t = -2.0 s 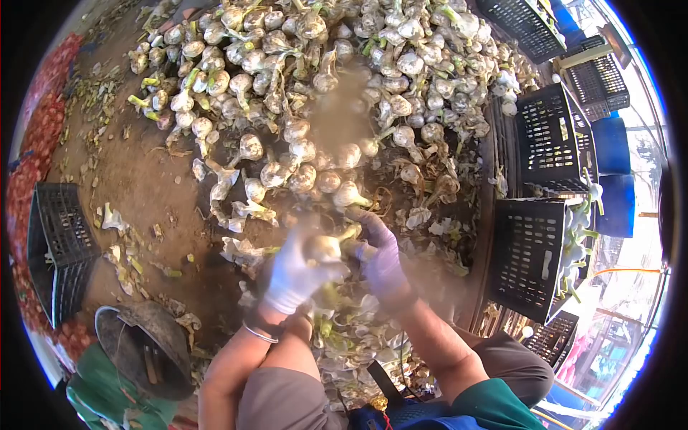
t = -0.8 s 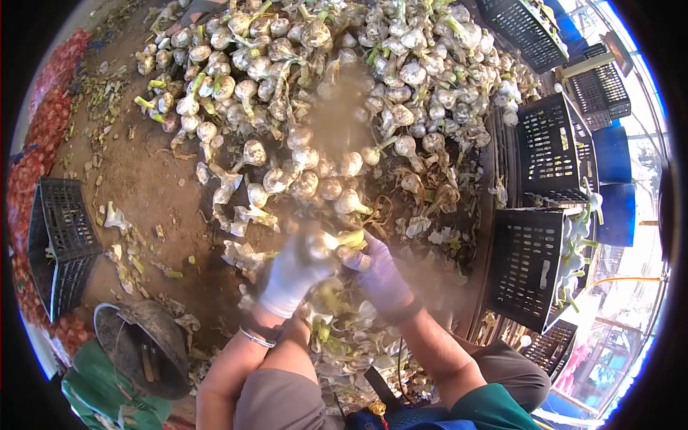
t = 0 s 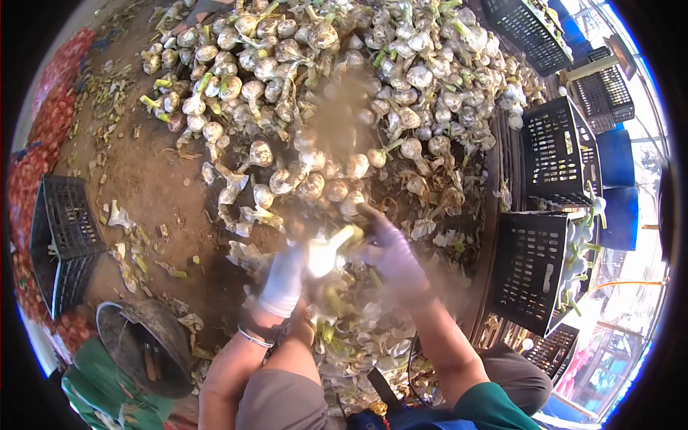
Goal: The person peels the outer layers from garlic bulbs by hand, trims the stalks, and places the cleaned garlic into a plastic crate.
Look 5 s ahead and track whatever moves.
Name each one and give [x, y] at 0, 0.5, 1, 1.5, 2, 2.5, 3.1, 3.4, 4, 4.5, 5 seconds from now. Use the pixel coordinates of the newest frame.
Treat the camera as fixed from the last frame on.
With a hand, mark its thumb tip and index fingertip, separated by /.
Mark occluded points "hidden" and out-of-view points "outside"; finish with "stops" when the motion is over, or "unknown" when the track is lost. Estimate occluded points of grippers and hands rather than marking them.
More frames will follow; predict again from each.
garlic bulb with short stalk: [321, 257] [338, 264] [355, 234] [334, 244] [345, 233] [350, 231] [552, 227] hidden hidden hidden hidden
left hand: [304, 237]/[323, 244] [309, 245]/[300, 229] [297, 258]/[292, 241] [321, 253]/[326, 230] [326, 250]/[330, 252] [347, 255]/[330, 247] [264, 246]/[268, 225] [314, 283]/[328, 266] [317, 261]/[324, 238] [331, 264]/[325, 243] [339, 274]/[329, 233]
right hand: [351, 250]/[353, 212] [357, 250]/[351, 253] [377, 232]/[373, 231] [346, 253]/[346, 238] [361, 233]/[360, 226] [372, 230]/[372, 240] [545, 242]/[539, 239] [405, 236]/[406, 216] [342, 259]/[341, 239] [355, 242]/[353, 247] [344, 240]/[338, 235]

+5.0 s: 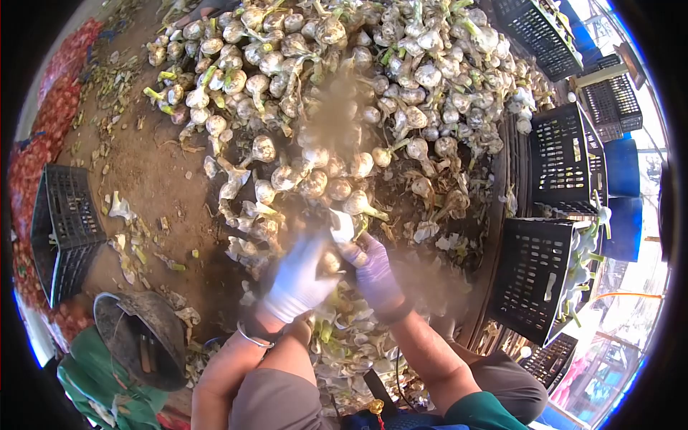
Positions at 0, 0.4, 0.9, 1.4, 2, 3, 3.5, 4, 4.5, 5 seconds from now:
garlic bulb with green stalk: [328, 261] [326, 257] [315, 249] [317, 256] [332, 268] [360, 237] [311, 261] [313, 260] stops
garlic bulb with pale stalk: [339, 189] [339, 189] [339, 189] [339, 189] [339, 189] [339, 189] [341, 188] [331, 224] [326, 231] [328, 230]
left hand: [338, 275]/[329, 233] [320, 271]/[340, 244] [322, 259]/[313, 229] [300, 240]/[318, 240] [326, 238]/[321, 215] [308, 219]/[312, 221] [317, 242]/[320, 239] [345, 227]/[333, 212] [330, 256]/[338, 223] [338, 243]/[323, 211]
right hand: [344, 241]/[338, 235] [348, 238]/[344, 230] [336, 251]/[335, 232] [339, 258]/[337, 242] [354, 249]/[351, 247] [375, 239]/[369, 235] [350, 204]/[353, 181] [347, 231]/[357, 206] [351, 219]/[352, 204] [367, 228]/[361, 223]

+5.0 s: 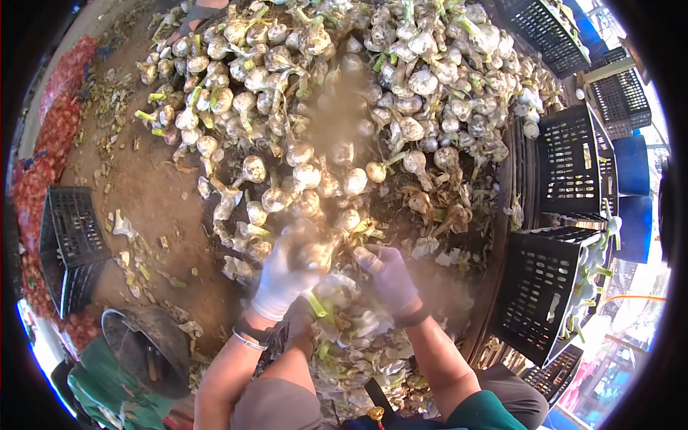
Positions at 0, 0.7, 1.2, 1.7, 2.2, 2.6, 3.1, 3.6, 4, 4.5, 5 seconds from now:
garlic bulb with green stalk: [302, 288] [300, 294] [302, 295] [295, 309] [305, 290] [303, 288] [310, 293] [300, 315] [315, 298] [326, 308] hidden
garlic bulb with pale stalk: [315, 257] [312, 269] [313, 263] [310, 279] [345, 262] [350, 266] [350, 260] [338, 254] [346, 252] [340, 276] [641, 172]
left hand: [323, 273]/[309, 239] [304, 265]/[314, 249] [325, 275]/[314, 249] [301, 264]/[321, 261] [310, 267]/[307, 251] [309, 261]/[314, 261] [334, 258]/[322, 282] [301, 284]/[309, 282] [350, 278]/[324, 266] [323, 254]/[319, 250] [356, 345]/[358, 334]
right hand: [355, 255]/[352, 247] [335, 268]/[336, 231] [335, 271]/[329, 266] [331, 280]/[322, 247] [358, 268]/[354, 241] [352, 283]/[355, 264] [372, 252]/[372, 253] [350, 249]/[337, 245] [370, 245]/[360, 253] [343, 292]/[340, 258] [628, 201]/[627, 191]

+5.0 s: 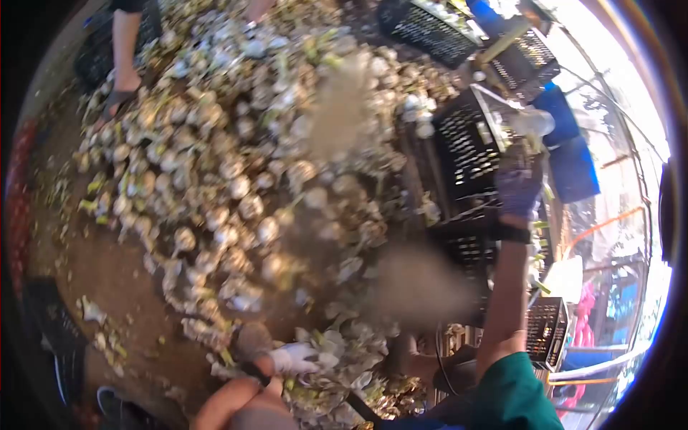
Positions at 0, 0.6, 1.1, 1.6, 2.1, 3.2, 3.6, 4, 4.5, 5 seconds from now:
garlic bulb with long stalk: [275, 268] [275, 268] [252, 298] [261, 303] [258, 298] [253, 301] [278, 295] [295, 271] [254, 324] [261, 326]
round white garlic bulb: [267, 229] [267, 229] [267, 229] [267, 229] [267, 229] [267, 229] [267, 229] [267, 229] [266, 227] [257, 293]
left hand: [316, 368]/[316, 359] [252, 299]/[245, 280] [257, 307]/[240, 278] [265, 313]/[252, 286] [258, 304]/[242, 283] [255, 300]/[245, 285] [225, 294]/[213, 278] [236, 320]/[231, 305] [245, 304]/[249, 305] [259, 300]/[252, 285]
right hand: [528, 155]/[523, 147] [283, 271]/[279, 257] [307, 266]/[308, 252] [263, 278]/[263, 264] [270, 287]/[263, 270] [277, 284]/[271, 275] [269, 299]/[271, 286] [294, 271]/[294, 270] [275, 237]/[257, 217] [266, 301]/[265, 281]

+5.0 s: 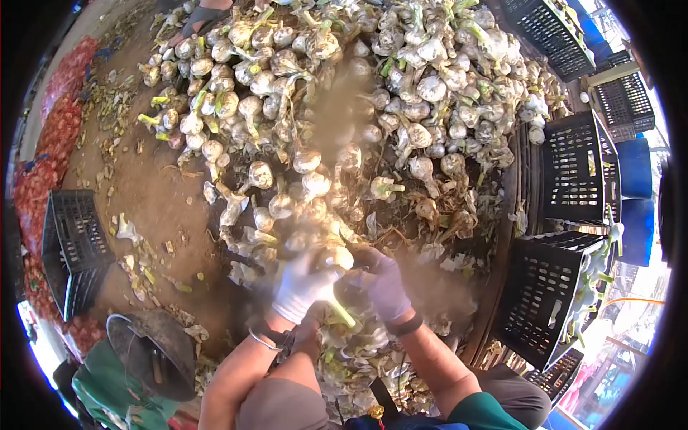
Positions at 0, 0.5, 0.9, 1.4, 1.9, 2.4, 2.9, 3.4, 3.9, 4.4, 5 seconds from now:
garlic bulb with long stalk: [320, 290] [321, 294] [322, 297] [323, 302] [316, 305] [322, 301] [323, 305] [316, 319] [327, 310] stops
round white garlic bulb: [337, 259] [329, 268] [322, 268] [332, 278] [332, 284] [330, 269] [328, 273] [331, 295] [343, 283] [369, 266] [364, 259]
left hand: [340, 270]/[333, 248] [340, 288]/[323, 248] [331, 277]/[316, 249] [337, 284]/[330, 259] [313, 276]/[334, 273] [340, 284]/[332, 255] [323, 277]/[334, 268] [322, 295]/[336, 284] [349, 294]/[338, 259] [343, 300]/[344, 298] [345, 287]/[343, 278]
right hand: [346, 272]/[348, 248] [348, 258]/[347, 261] [418, 266]/[397, 263] [347, 261]/[350, 234] [355, 279]/[352, 239] [358, 273]/[350, 258] [356, 278]/[351, 252] [351, 276]/[341, 262] [364, 288]/[360, 264] [376, 269]/[380, 258] [377, 273]/[385, 261]

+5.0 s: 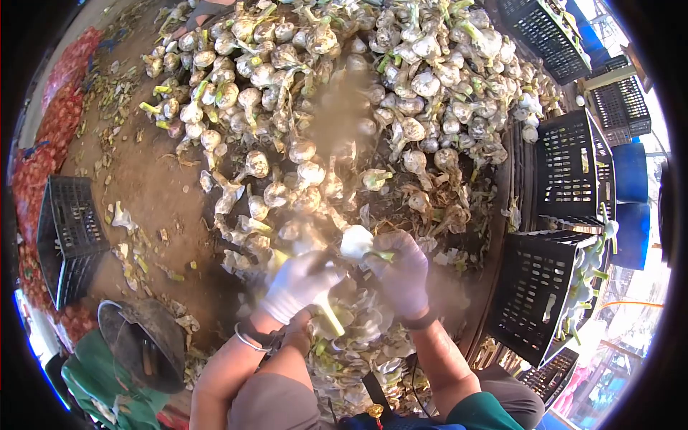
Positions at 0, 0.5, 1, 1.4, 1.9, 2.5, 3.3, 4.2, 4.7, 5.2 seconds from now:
garlic bulb with long stalk: [317, 292] [326, 287] [325, 282] hidden hidden hidden hidden hidden [299, 272] hidden
round white garlic bulb: [356, 243] [357, 239] [354, 240] [365, 232] [366, 237] [353, 238] [355, 260] [366, 252] [355, 277] [379, 284]
left hand: [337, 273]/[335, 265] [333, 264]/[339, 262] [332, 258]/[337, 262] [329, 268]/[326, 254] [327, 264]/[325, 260] [332, 248]/[330, 249] [337, 253]/[334, 251] [351, 267]/[351, 255] [311, 245]/[308, 246] [325, 249]/[325, 242]
right hand: [369, 259]/[377, 246] [375, 244]/[381, 236] [378, 241]/[380, 235] [391, 235]/[392, 233] [385, 237]/[391, 232] [368, 244]/[374, 242] [370, 267]/[376, 251] [377, 268]/[376, 271] [370, 293]/[379, 280] [399, 306]/[390, 273]

